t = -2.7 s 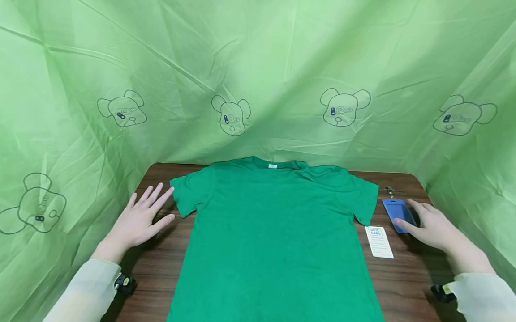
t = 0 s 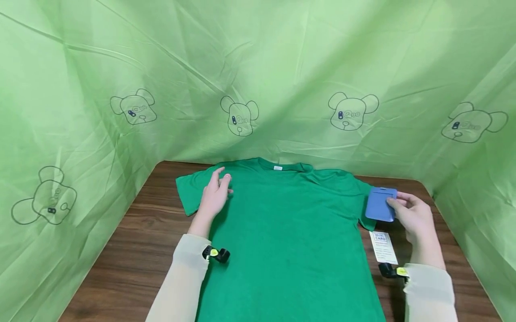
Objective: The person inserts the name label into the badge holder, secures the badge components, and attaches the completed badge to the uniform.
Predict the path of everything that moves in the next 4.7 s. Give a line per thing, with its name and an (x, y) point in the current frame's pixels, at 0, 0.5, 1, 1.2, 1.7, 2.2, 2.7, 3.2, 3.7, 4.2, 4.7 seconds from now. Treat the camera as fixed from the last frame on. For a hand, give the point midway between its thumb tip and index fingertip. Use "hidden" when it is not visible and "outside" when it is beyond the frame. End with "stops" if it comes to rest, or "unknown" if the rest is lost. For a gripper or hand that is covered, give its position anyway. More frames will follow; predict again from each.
blue badge holder: (381, 204) (350, 196) (329, 195) (322, 196) (306, 200) (298, 202) (295, 204) (294, 204) (295, 205) (297, 209) (298, 212)
left hand: (224, 169) (241, 172) (262, 175) (268, 178) (282, 186) (287, 191) (286, 193) (285, 193) (286, 194) (289, 200) (290, 203)
right hand: (393, 197) (361, 188) (338, 187) (331, 188) (315, 191) (307, 192) (303, 194) (302, 195) (299, 198) (299, 195) (301, 192)

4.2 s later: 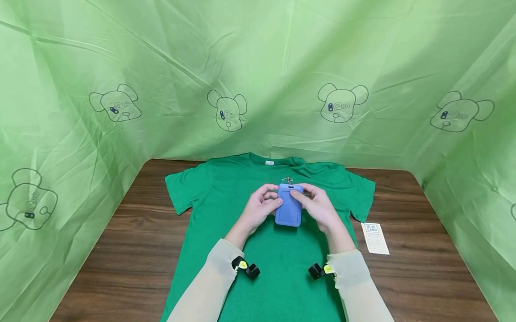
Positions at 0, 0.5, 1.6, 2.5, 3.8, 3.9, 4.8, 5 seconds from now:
metal badge clip: (288, 180) (291, 176) (291, 180) (298, 183) (294, 182) (293, 182) (289, 185) (289, 185)

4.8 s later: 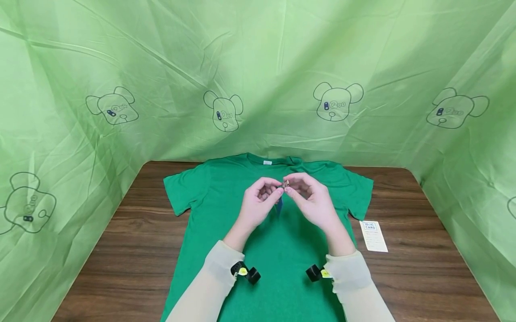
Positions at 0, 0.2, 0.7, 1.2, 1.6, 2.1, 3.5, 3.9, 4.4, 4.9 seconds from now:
blue badge holder: (279, 203) (280, 203) (282, 202) (282, 198) (280, 198) (280, 196) (281, 192) (283, 191) (279, 185) (273, 182)

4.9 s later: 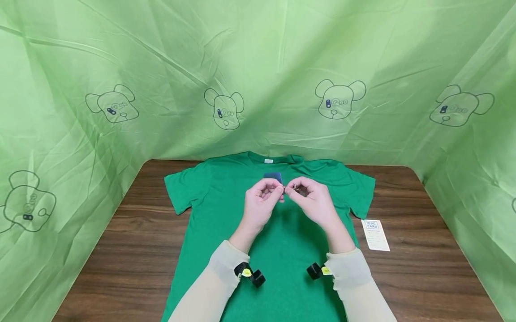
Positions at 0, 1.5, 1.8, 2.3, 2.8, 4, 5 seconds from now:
blue badge holder: (274, 181) (280, 191) (281, 191) (281, 192) stops
metal badge clip: (292, 189) (293, 185) (296, 185) (299, 182) stops

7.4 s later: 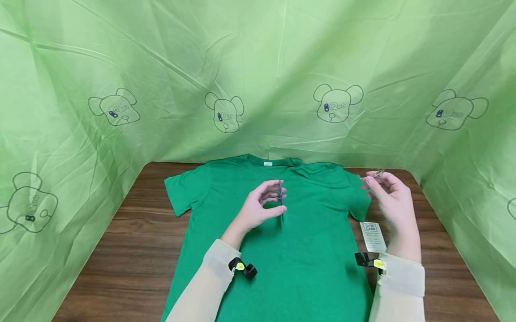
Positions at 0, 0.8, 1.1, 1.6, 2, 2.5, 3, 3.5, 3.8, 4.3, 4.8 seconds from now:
metal badge clip: (377, 174) (389, 192) (389, 194) (383, 202) stops
right hand: (369, 179) (388, 198) (388, 202) (389, 204) (387, 199) (376, 184) (340, 176) (311, 180) (300, 184) (288, 191) (290, 192)

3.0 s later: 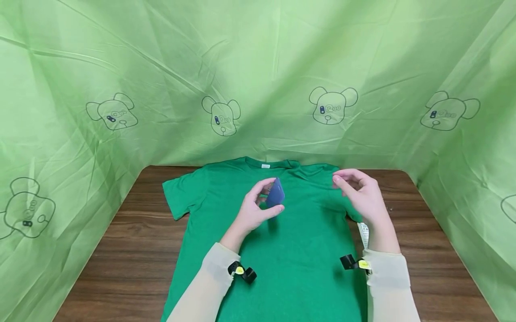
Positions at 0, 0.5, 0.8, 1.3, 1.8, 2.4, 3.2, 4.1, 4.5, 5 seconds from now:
left hand: (278, 194) (281, 194) (281, 193) (281, 194) (276, 190) (269, 187) stops
right hand: (336, 177) (308, 181) (297, 185) (285, 193) (288, 193) (294, 191) stops

